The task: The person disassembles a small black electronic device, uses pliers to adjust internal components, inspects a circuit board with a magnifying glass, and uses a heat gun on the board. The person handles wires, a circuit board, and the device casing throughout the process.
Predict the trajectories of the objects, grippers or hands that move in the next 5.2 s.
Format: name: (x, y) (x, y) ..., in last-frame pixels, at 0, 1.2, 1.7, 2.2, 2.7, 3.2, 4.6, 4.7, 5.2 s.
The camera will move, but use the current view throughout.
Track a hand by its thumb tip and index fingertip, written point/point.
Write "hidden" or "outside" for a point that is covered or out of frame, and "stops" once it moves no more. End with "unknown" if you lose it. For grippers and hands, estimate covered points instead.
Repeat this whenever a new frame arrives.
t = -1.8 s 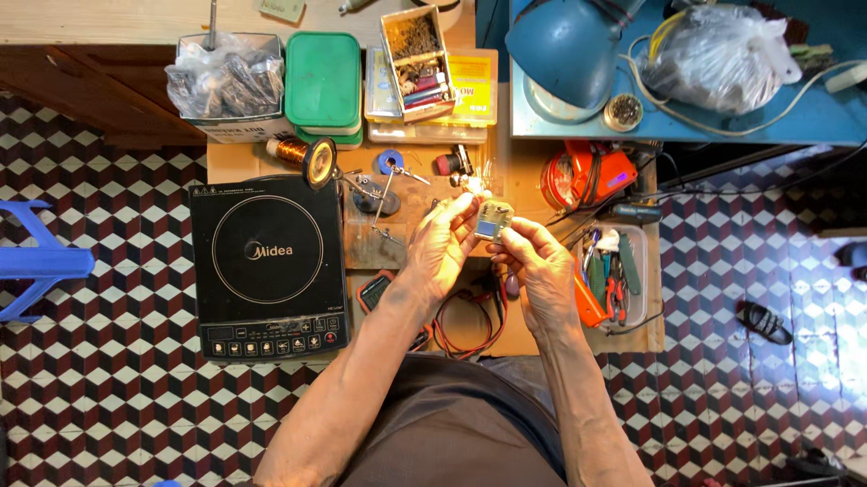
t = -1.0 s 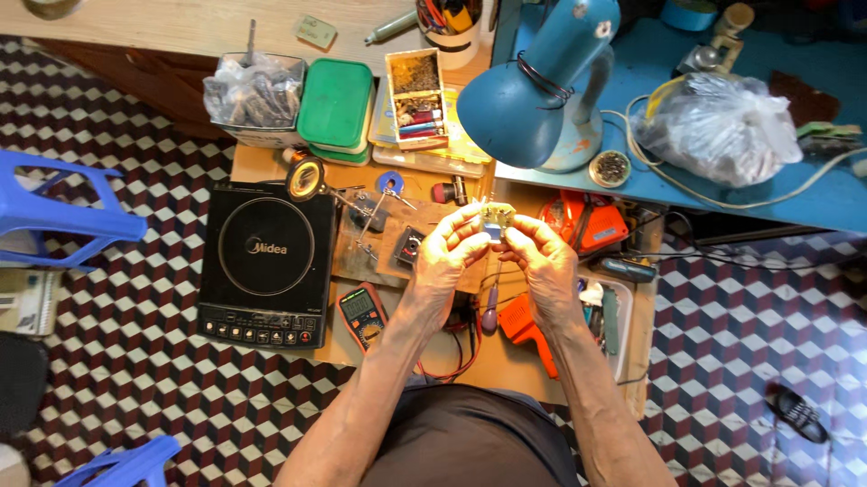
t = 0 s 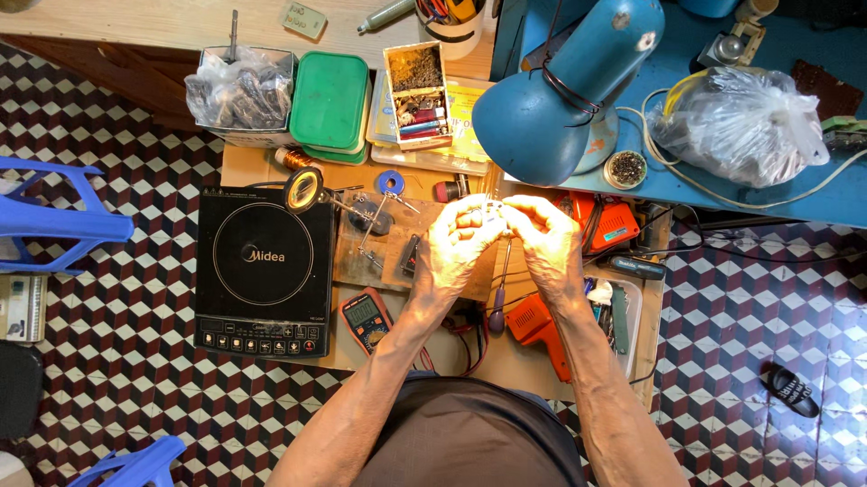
small circuit board with wires: (494, 216) (491, 220) (494, 219) (494, 224) (474, 233) (363, 258) (471, 215) (481, 215) (492, 213)
magnifying glass on a clip stand: (336, 204) (336, 204) (336, 204) (336, 204) (336, 204) (336, 204) (578, 307) (579, 302) (566, 280)
left hand: (494, 230)/(483, 200) (497, 237)/(486, 202) (501, 236)/(487, 201) (502, 237)/(486, 205) (477, 252)/(468, 217) (360, 279)/(355, 239) (469, 225)/(459, 196) (483, 220)/(471, 193) (500, 225)/(484, 197)
right hand: (506, 214)/(503, 202) (515, 205)/(505, 203) (510, 207)/(502, 208) (511, 207)/(503, 210) (483, 216)/(481, 214) (386, 210)/(386, 216) (572, 296)/(561, 311) (569, 285)/(563, 304) (555, 271)/(558, 258)

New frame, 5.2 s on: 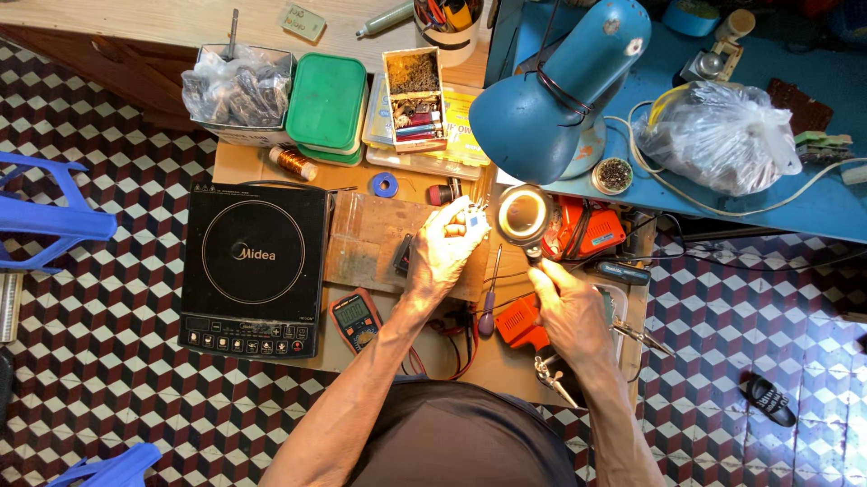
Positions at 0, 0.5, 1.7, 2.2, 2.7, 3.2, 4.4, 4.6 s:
magnifying glass on a clip stand: (546, 284) (531, 273) stops
left hand: (483, 229)/(468, 202) (479, 237)/(469, 200) (471, 240)/(472, 206) stops
right hand: (535, 275)/(538, 263) (523, 266)/(525, 252) (517, 266)/(517, 255) stops

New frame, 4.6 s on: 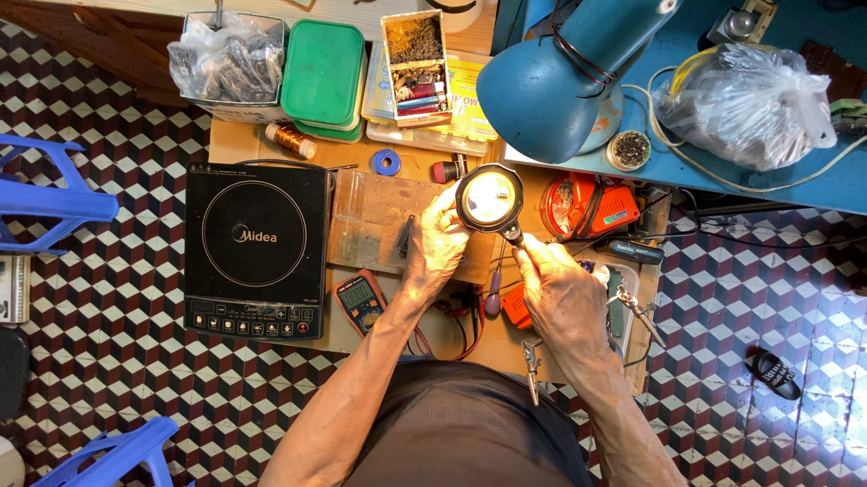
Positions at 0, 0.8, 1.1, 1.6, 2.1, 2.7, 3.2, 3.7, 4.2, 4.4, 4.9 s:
small circuit board with wires: (489, 199) (488, 198) (488, 198) (488, 198) (488, 198) (471, 201) (204, 237) (217, 251) (217, 262) (214, 268) (291, 224)
magnifying glass on a clip stand: (532, 260) (531, 260) (530, 259) (531, 259) (531, 259) (523, 269) (306, 144) (332, 184) (344, 185) (349, 196) (331, 187)
left hand: (476, 222)/(470, 180) (474, 227)/(472, 180) (477, 226)/(473, 180) (479, 223)/(471, 182) (480, 225)/(474, 179) (447, 211)/(440, 169) (192, 258)/(180, 228) (210, 273)/(199, 246) (210, 283)/(202, 256) (205, 289)/(199, 263) (283, 269)/(261, 212)
right hand: (522, 256)/(523, 243) (519, 256)/(521, 246) (519, 256)/(521, 244) (518, 256)/(520, 245) (518, 256)/(520, 245) (506, 269)/(507, 247) (287, 143)/(307, 140) (321, 180)/(326, 177) (340, 171)/(341, 163) (353, 197)/(351, 195) (367, 204)/(365, 189)

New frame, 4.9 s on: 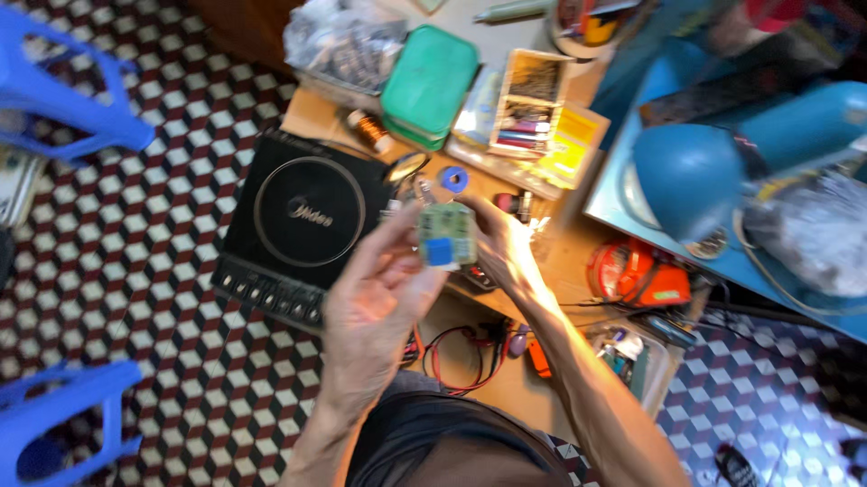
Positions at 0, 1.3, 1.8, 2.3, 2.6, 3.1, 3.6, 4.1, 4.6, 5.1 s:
small circuit board with wires: (446, 235) (605, 270) (608, 275) (609, 276) (607, 275) (600, 277) (598, 279) (599, 275) (604, 277) (607, 279)
left hand: (431, 280)/(413, 214) (593, 274)/(594, 252) (595, 274)/(600, 254) (598, 276)/(599, 255) (600, 283)/(593, 255) (588, 273)/(585, 259) (583, 269)/(583, 259) (584, 286)/(591, 255) (596, 286)/(598, 257) (600, 276)/(599, 264)
right hand: (464, 217)/(461, 201) (621, 282)/(621, 268) (623, 290)/(623, 274) (619, 289)/(623, 273) (615, 289)/(625, 273) (616, 287)/(616, 272) (617, 282)/(608, 275) (617, 287)/(601, 274) (617, 287)/(600, 279) (624, 284)/(604, 286)

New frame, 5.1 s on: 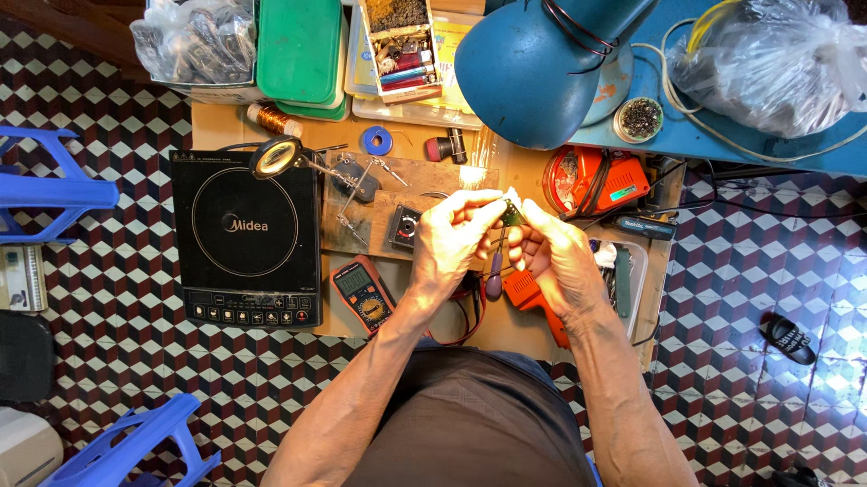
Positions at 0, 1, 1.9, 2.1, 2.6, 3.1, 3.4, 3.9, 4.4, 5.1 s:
left hand: (498, 209)/(500, 196) (495, 218)/(495, 198) (462, 207)/(486, 193) (462, 205)/(486, 193) (460, 203)/(484, 196) (474, 207)/(485, 208) (475, 208)/(489, 208) (478, 204)/(496, 205) (468, 203)/(489, 200) (486, 209)/(495, 204)

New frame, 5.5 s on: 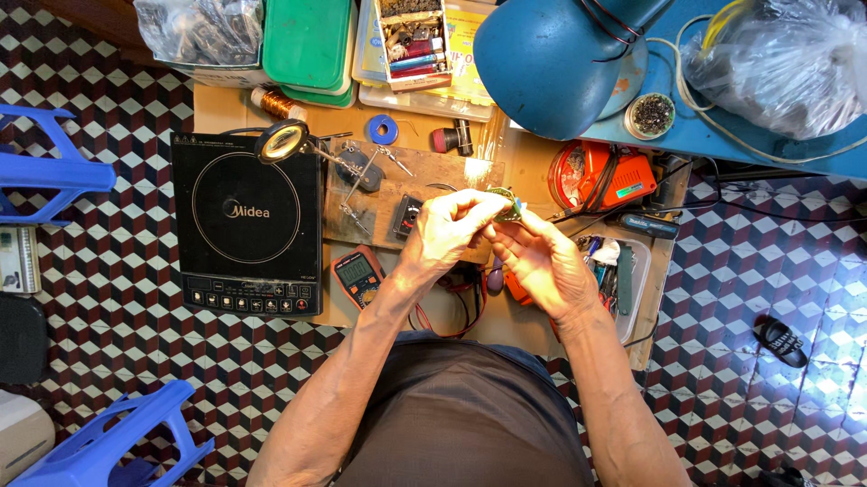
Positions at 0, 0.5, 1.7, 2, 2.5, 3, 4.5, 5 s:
small circuit board with wires: (508, 207) (502, 214) (463, 249) (421, 204) (432, 205) (476, 217) (441, 189) (414, 221)
red-handled pliers: hidden hidden (623, 305) (607, 306) (589, 306) (596, 313) (611, 289) (609, 297)
left hand: (497, 205)/(507, 201) (500, 243)/(502, 230) (436, 246)/(441, 242) (399, 231)/(407, 227) (408, 230)/(415, 221) (442, 237)/(452, 232) (422, 230)/(433, 207) (387, 243)/(400, 228)
right hand: (531, 216)/(511, 209) (514, 209)/(496, 193) (493, 237)/(461, 230) (580, 286)/(570, 286) (582, 289)/(603, 282) (596, 295)/(589, 298) (584, 300)/(604, 287) (534, 307)/(555, 286)

